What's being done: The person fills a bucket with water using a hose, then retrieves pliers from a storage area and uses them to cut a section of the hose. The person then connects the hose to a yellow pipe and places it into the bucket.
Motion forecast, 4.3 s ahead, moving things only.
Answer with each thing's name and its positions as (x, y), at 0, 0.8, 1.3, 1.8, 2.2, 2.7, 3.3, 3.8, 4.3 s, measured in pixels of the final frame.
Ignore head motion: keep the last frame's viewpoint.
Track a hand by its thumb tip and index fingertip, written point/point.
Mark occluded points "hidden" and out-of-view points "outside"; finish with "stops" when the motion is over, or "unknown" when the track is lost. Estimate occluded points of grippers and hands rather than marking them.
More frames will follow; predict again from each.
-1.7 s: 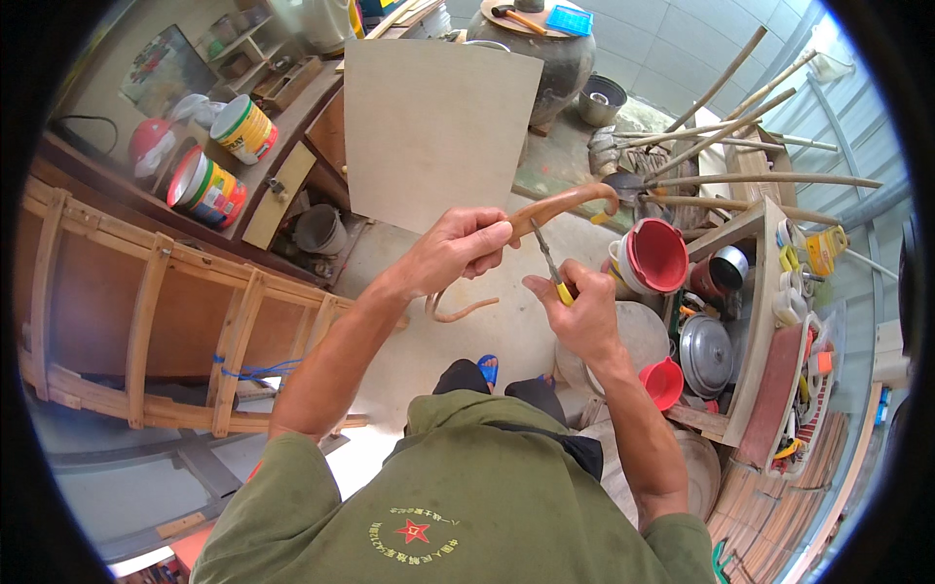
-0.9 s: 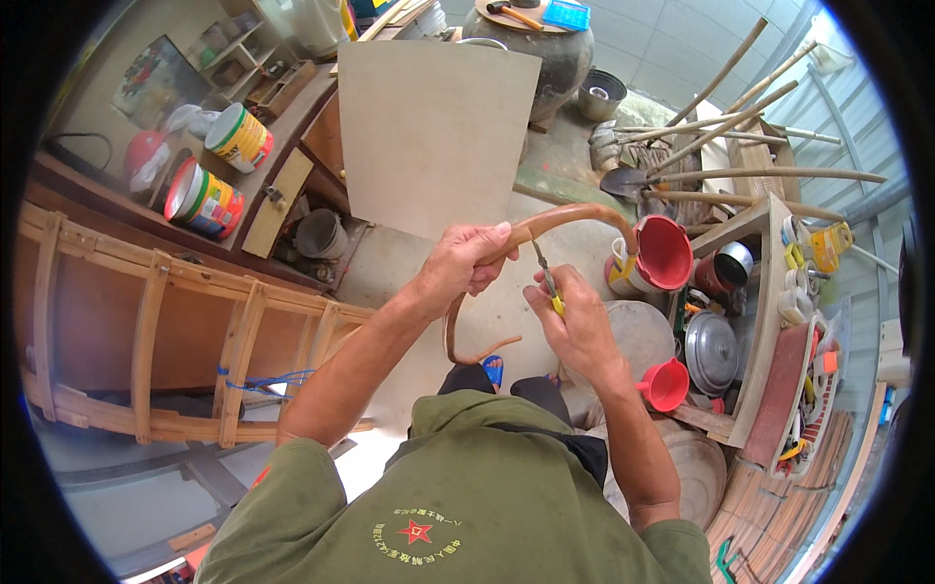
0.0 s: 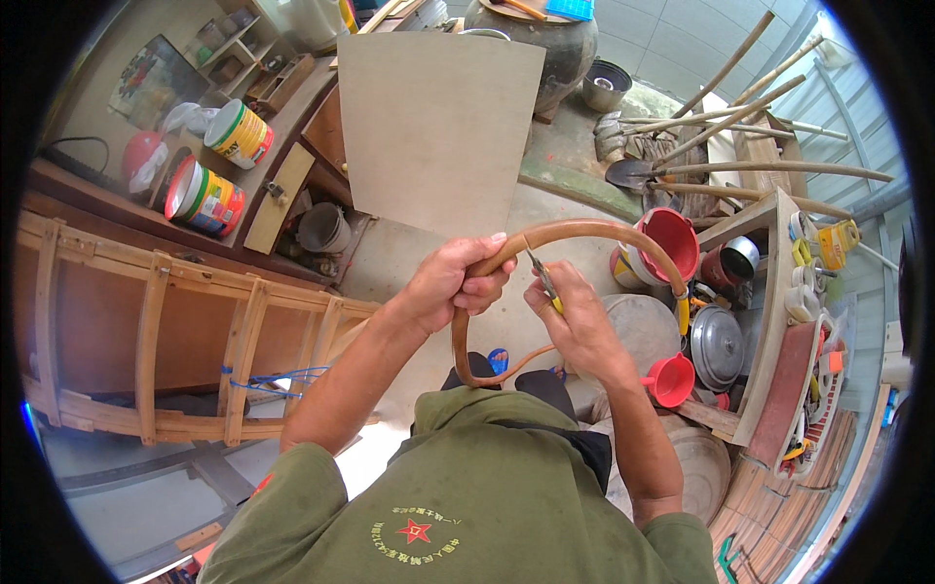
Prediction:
long brown rubber hose: (489, 263) (501, 276) (509, 282) (512, 281) (526, 281) (515, 286) (506, 302) (523, 303) (424, 328)
yellow-handled pliers: (546, 285) (566, 281) (567, 289) (567, 292) (565, 300) (557, 305) (552, 312) (561, 319) (550, 317)
left hand: (497, 233)/(505, 267) (516, 247)/(520, 285) (519, 252)/(531, 295) (530, 255)/(537, 298) (534, 264)/(534, 303) (527, 267)/(528, 307) (514, 280)/(519, 321) (530, 295)/(522, 320) (525, 315)/(509, 311)
right hand: (531, 299)/(542, 282) (545, 289)/(571, 290) (549, 296)/(565, 287) (548, 300)/(551, 285) (550, 309)/(571, 321) (541, 311)/(565, 327) (543, 327)/(563, 336) (557, 328)/(580, 340) (549, 330)/(579, 343)

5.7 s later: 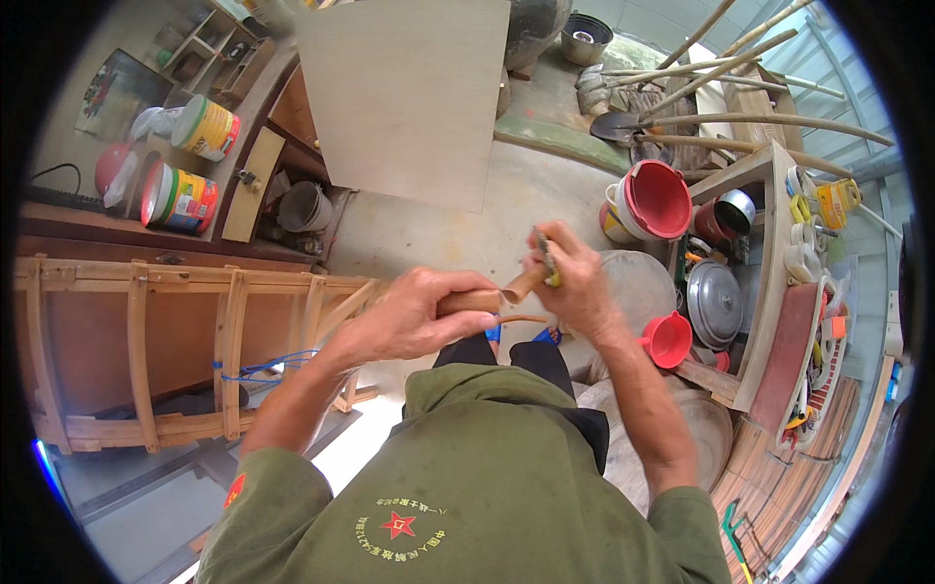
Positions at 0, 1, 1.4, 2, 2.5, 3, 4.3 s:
long brown rubber hose: (465, 302) (515, 300) (571, 355) (473, 397) (370, 425) (374, 583) outside
short brown hose piece with yellow tip: (526, 283) (508, 243) (468, 269) (433, 314) (441, 276) (440, 344) (361, 500)
yellow-handled pliers: (546, 260) (620, 252) (817, 392) hidden hidden hidden hidden
left hand: (491, 320)/(491, 303) (540, 322)/(543, 298) (538, 317)/(532, 307) (500, 351)/(490, 333) (364, 400)/(375, 387) (358, 583)/(382, 574) outside
right hand: (526, 269)/(532, 254) (584, 255)/(564, 252) (833, 379)/(825, 379) (796, 352)/(796, 349) (473, 384)/(472, 368) (454, 375)/(451, 369) (355, 537)/(359, 532)

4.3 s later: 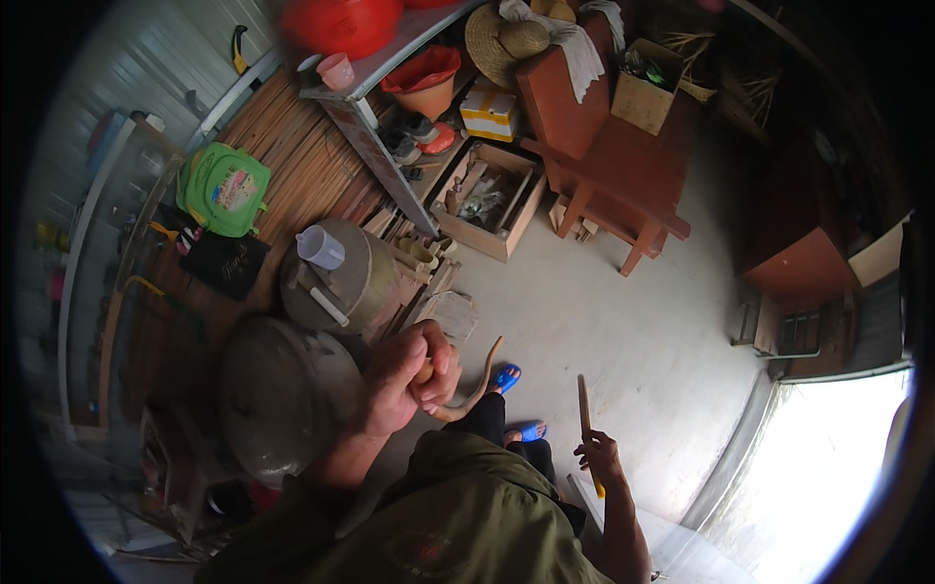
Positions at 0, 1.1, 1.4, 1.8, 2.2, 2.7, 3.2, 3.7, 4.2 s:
long brown rubber hose: (456, 412) (656, 258) (799, 309) (798, 392) (811, 453) (843, 470) hidden hidden hidden
short brown hose piece with yellow tip: (587, 431) (508, 199) (508, 199) hidden hidden hidden hidden hidden hidden
left hand: (417, 340)/(438, 371) (740, 300)/(738, 298) (835, 355)/(836, 354) (857, 315)/(854, 311) (855, 429)/(848, 428) unknown
right hand: (583, 443)/(583, 435) (651, 402)/(652, 402) (715, 382)/(716, 368) (749, 424)/(751, 416) (805, 461)/(807, 463) (815, 480)/(817, 482) (852, 465)/(853, 470) (873, 426)/(874, 431) unknown

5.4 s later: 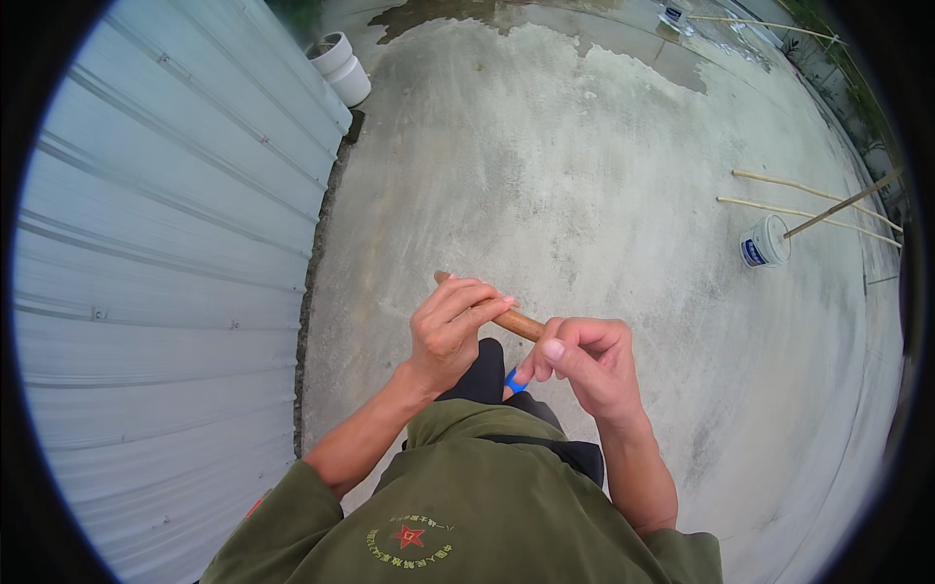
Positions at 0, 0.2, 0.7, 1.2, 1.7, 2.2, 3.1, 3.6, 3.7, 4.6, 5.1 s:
long brown rubber hose: (504, 315) (526, 219) (539, 38) outside outside outside outside outside outside outside outside
left hand: (484, 306)/(506, 295) (497, 211)/(516, 194) (527, 42)/(536, 26) outside outside outside outside outside outside outside outside
right hand: (548, 340)/(556, 372) (624, 188)/(631, 225) (650, 15)/(644, 14) (666, 10)/outside outside outside outside outside outside outside outside

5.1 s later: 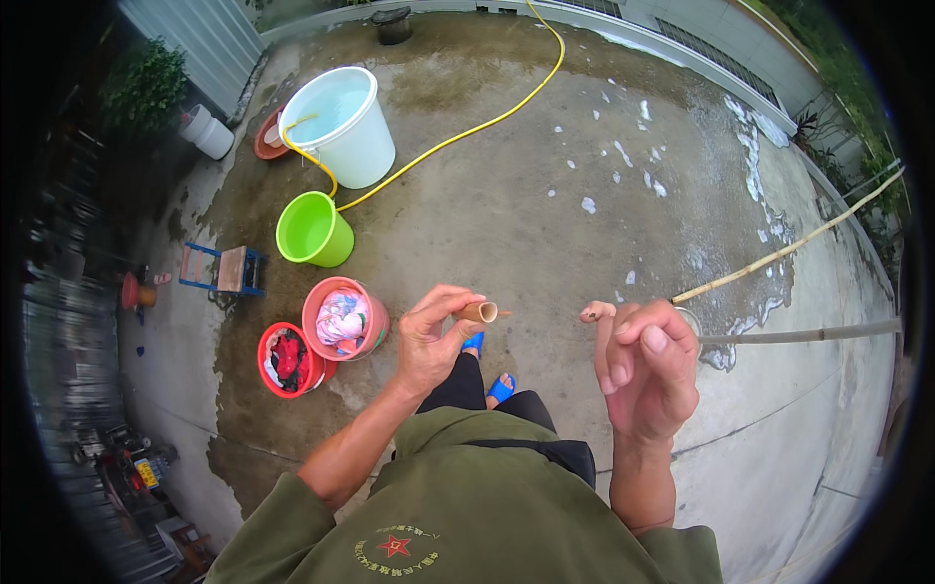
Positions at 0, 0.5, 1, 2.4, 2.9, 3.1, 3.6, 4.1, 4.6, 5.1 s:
long brown rubber hose: (476, 311) (520, 115) (538, 41) outside outside (431, 6) (432, 28) (421, 41) (430, 50) (410, 68)
long yellow hose: (431, 152) (431, 152) (431, 152) (431, 152) (431, 152) (431, 152) (431, 152) (431, 152) (288, 164) (334, 162)
left hand: (482, 323)/(480, 298) (506, 121)/(507, 106) (540, 53)/(543, 38) outside outside outside/(421, 1) (358, 104)/(354, 110) (300, 126)/(294, 140) (288, 125)/(288, 131) (315, 85)/(317, 88)
right hand: (650, 336)/(617, 340) (565, 80)/(552, 78) (550, 16)/(544, 15) outside outside (439, 22)/(440, 22) (429, 22)/(434, 21) (425, 33)/(429, 32) (433, 43)/(435, 41) (407, 66)/(403, 68)

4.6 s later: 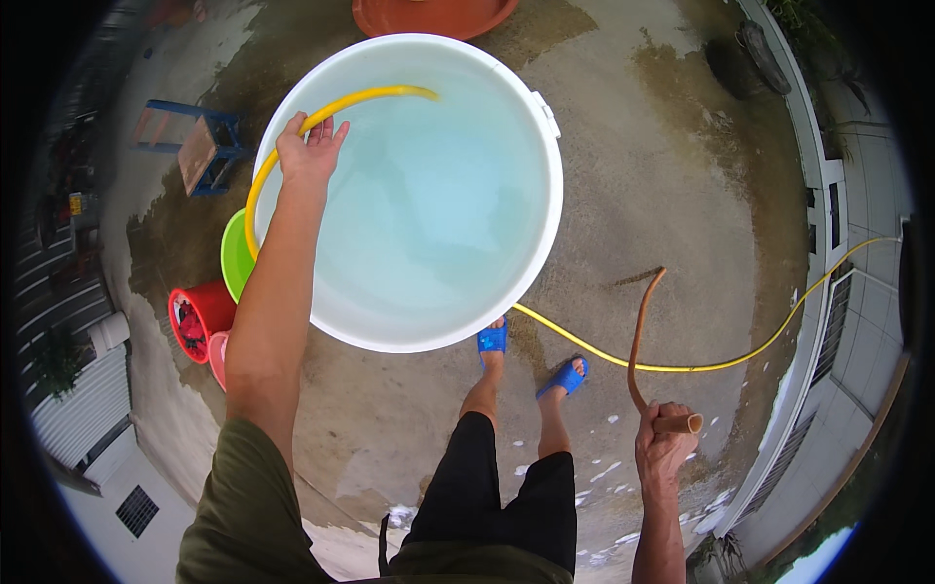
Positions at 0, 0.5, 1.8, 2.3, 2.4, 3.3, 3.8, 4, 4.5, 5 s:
long brown rubber hose: (638, 397) (617, 295) (652, 351) (649, 366) (649, 368) (655, 376) (660, 365) (667, 378) (653, 364) (651, 361)
long yellow hose: (307, 126) (370, 241) (466, 251) (465, 250) (465, 251) (456, 243) (460, 255) (463, 252) stops
left hand: (304, 115)/(307, 117) (319, 247)/(337, 227) (563, 265)/(548, 252) (559, 266)/(546, 256) (558, 269)/(547, 259) (606, 302)/(610, 320) (599, 307)/(603, 324) (602, 302)/(607, 317) stops
right hand: (656, 406)/(657, 416) (623, 279)/(619, 267) (628, 349)/(628, 327) (623, 362)/(623, 339) (623, 362)/(623, 341) (624, 365)/(626, 352) (621, 365)/(615, 362) (622, 361)/(623, 352) (614, 364)/(613, 359) (615, 360)/(613, 356)

